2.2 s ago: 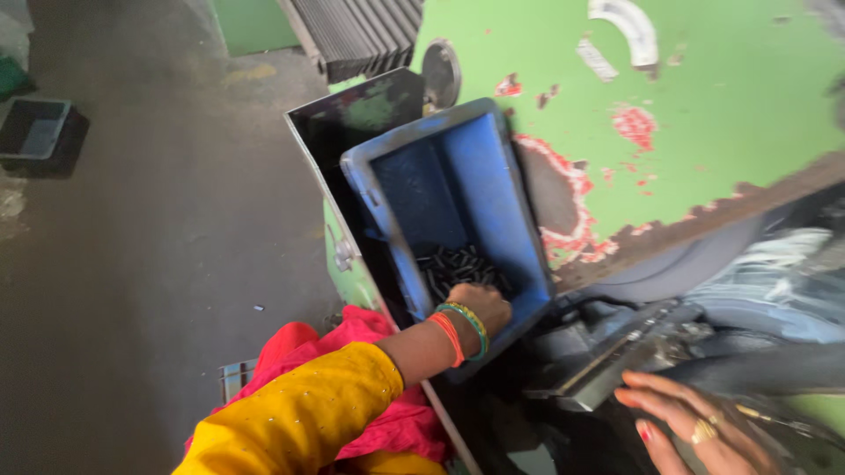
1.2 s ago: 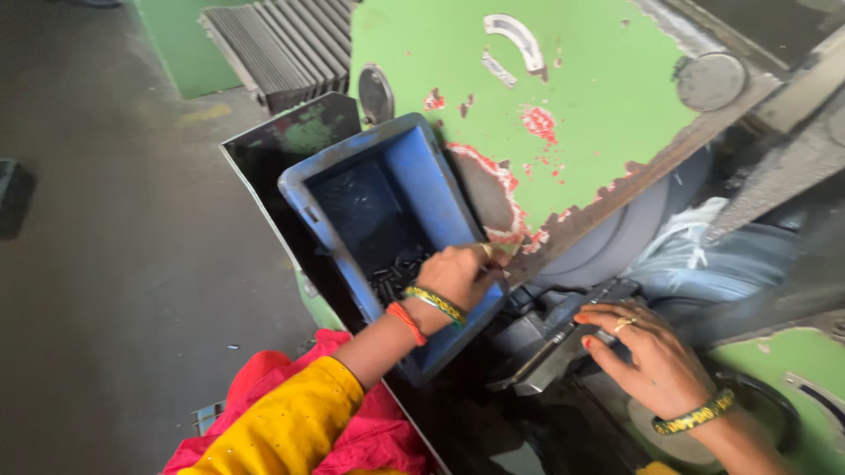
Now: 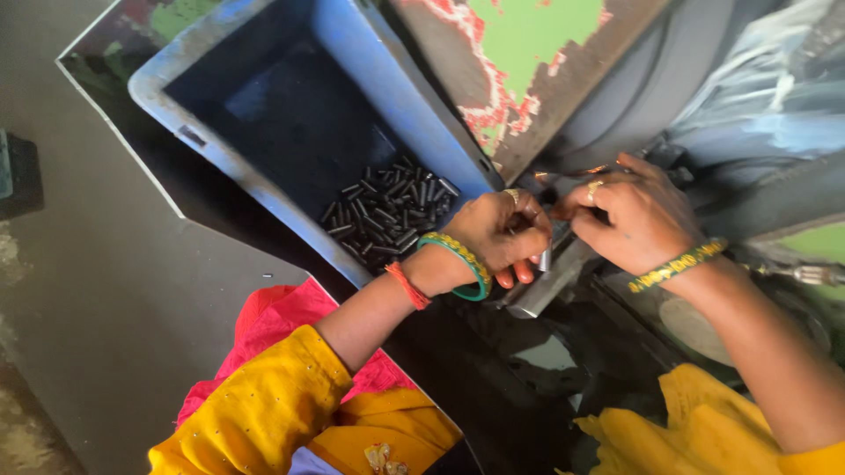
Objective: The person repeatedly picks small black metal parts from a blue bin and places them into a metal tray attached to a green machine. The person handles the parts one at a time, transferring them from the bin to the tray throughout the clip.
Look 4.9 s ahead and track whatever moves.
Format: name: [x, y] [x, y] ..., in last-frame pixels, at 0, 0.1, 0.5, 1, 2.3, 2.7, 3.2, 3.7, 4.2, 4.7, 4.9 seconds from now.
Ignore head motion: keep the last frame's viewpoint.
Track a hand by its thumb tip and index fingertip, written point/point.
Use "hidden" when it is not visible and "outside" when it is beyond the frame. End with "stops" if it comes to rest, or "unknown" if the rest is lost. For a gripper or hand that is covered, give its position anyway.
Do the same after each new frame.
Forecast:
small black metal pin: [544, 260] [544, 266] [589, 242] [576, 229] hidden hidden hidden hidden hidden hidden hidden
left hand: [544, 239]/[544, 237] [559, 246]/[553, 245] [567, 250]/[579, 234] [556, 223]/[564, 218] [345, 235]/[354, 218] [454, 182]/[450, 174] [531, 246]/[537, 224] [518, 221]/[526, 213] [447, 207]/[447, 203] [445, 208]/[446, 197] [506, 244]/[512, 222]
right hand: [576, 219]/[566, 212] [570, 214]/[562, 206] [599, 195]/[569, 185] [597, 205]/[573, 193] [574, 231]/[564, 219] [596, 218]/[582, 210] [601, 204]/[580, 200] [583, 234]/[576, 218] [589, 224]/[578, 217] [602, 216]/[595, 217] [602, 213]/[589, 212]

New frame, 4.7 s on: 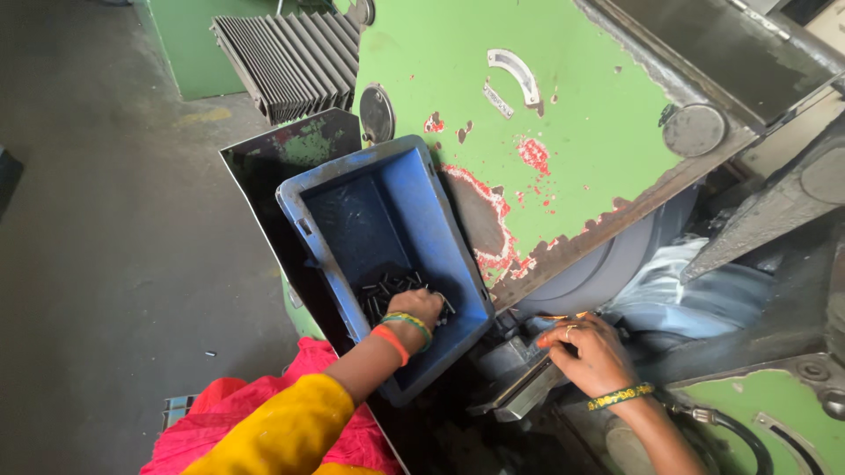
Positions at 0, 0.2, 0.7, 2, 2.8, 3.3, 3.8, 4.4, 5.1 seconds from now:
left hand: [434, 318]/[436, 310] [484, 352]/[489, 336] [492, 344]/[502, 332] [509, 350]/[520, 339] [439, 324]/[440, 311] [533, 353]/[539, 344] [424, 328]/[429, 322] [418, 349]/[423, 343] [534, 357]/[529, 347]
right hand: [553, 345]/[548, 346] [553, 343]/[543, 341] [534, 353]/[525, 332] [538, 352]/[535, 342] [548, 342]/[539, 340] [540, 347]/[538, 337] [540, 349]/[534, 343] [545, 346]/[539, 343] [552, 336]/[544, 331]

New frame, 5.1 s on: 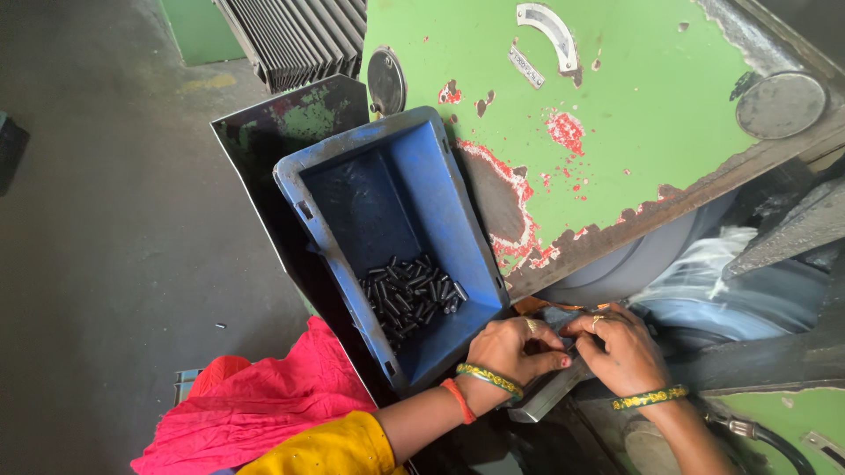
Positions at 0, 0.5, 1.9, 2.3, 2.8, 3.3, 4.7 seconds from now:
left hand: [563, 364]/[556, 351] [556, 316]/[572, 325] [558, 370]/[556, 357] [520, 337]/[529, 327] [432, 334]/[441, 312] [541, 376]/[542, 357] [470, 310]/[464, 293]
right hand: [580, 336]/[570, 330] [568, 357]/[562, 340] [581, 340]/[570, 336] [568, 361]/[561, 345] [573, 354]/[564, 345] [577, 343]/[566, 339] [583, 351]/[575, 347]

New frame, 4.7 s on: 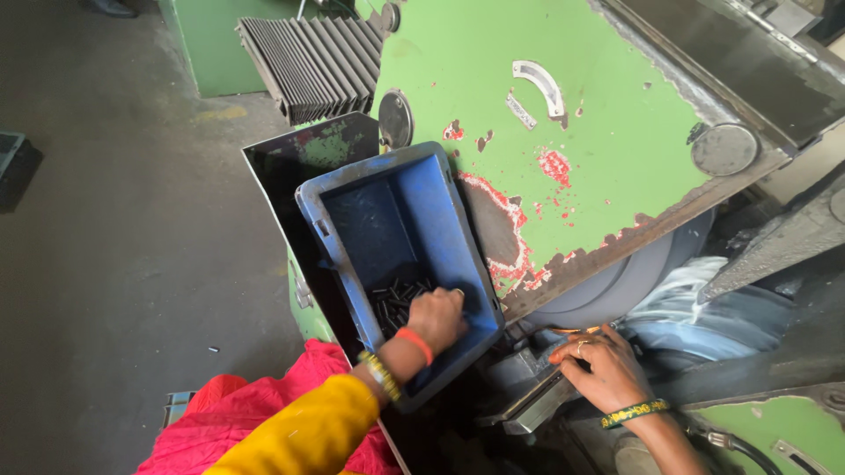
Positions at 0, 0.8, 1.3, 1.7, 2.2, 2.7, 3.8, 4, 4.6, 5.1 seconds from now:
left hand: [463, 323]/[457, 308] [456, 331]/[461, 321] [441, 336]/[447, 322] [535, 378]/[530, 367] [449, 331]/[457, 314] [432, 328]/[439, 306] [538, 381]/[538, 370] [528, 372]/[544, 363] [420, 336]/[422, 318] [496, 354]/[505, 340]
right hand: [564, 361]/[557, 358] [551, 369]/[545, 360] [559, 363]/[552, 359] [558, 350]/[551, 348] [553, 365]/[547, 357] [560, 360]/[553, 355] [563, 352]/[552, 348] [555, 361]/[544, 345] [556, 358]/[547, 348] [563, 356]/[553, 347]

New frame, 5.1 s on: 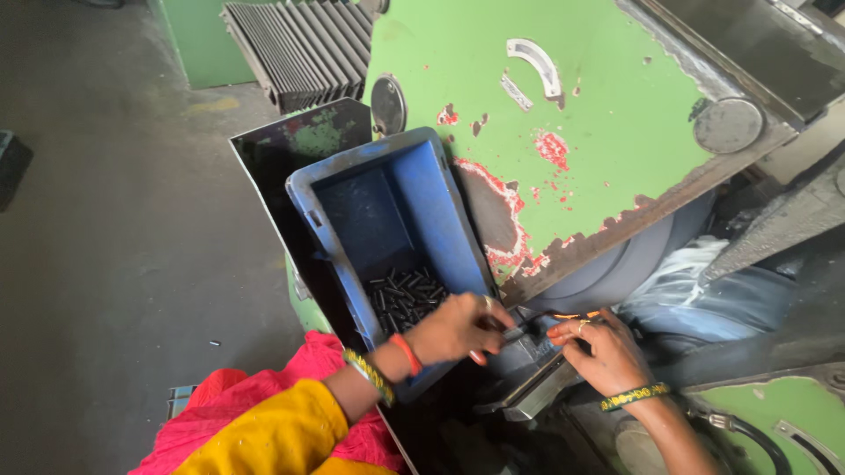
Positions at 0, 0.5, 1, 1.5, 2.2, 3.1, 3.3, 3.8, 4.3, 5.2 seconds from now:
small black metal pin: [511, 335] [556, 355] hidden hidden hidden hidden hidden hidden hidden hidden
left hand: [498, 341]/[507, 327] [548, 362]/[547, 354] [431, 314]/[434, 311] [421, 313]/[424, 310] [536, 353]/[539, 340] [424, 328]/[426, 323] [430, 326]/[436, 319] [543, 363]/[538, 352] [447, 295]/[457, 286] [533, 369]/[532, 359]

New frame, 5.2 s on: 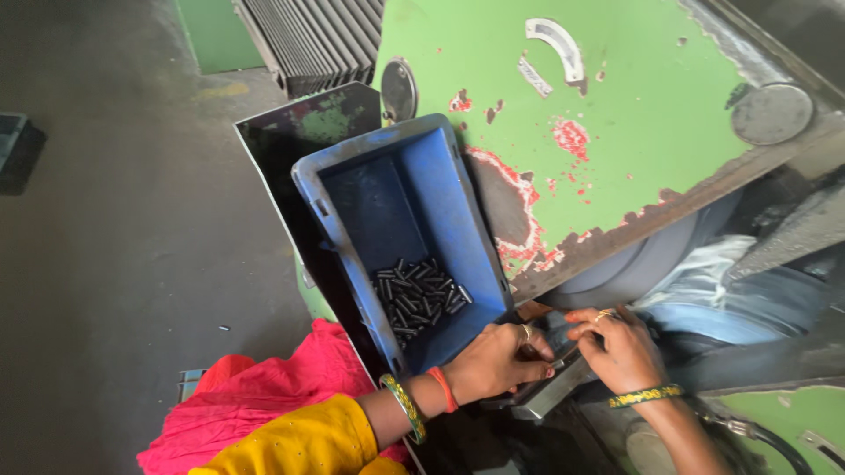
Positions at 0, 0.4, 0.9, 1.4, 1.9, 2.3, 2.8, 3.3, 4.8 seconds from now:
left hand: [546, 373]/[545, 361] [549, 356]/[567, 349] [410, 333]/[411, 318] [462, 310]/[466, 306] [554, 353]/[575, 346] [436, 283]/[441, 277] [421, 301]/[425, 292] [423, 318]/[432, 307] [449, 292]/[458, 279]
right hand: [584, 335]/[572, 320] [571, 349]/[566, 313] [574, 345]/[567, 323] [586, 338]/[577, 336] [577, 341]/[568, 309] [578, 340]/[571, 315] [592, 333]/[582, 323] [601, 333]/[588, 322] [573, 344]/[564, 320]

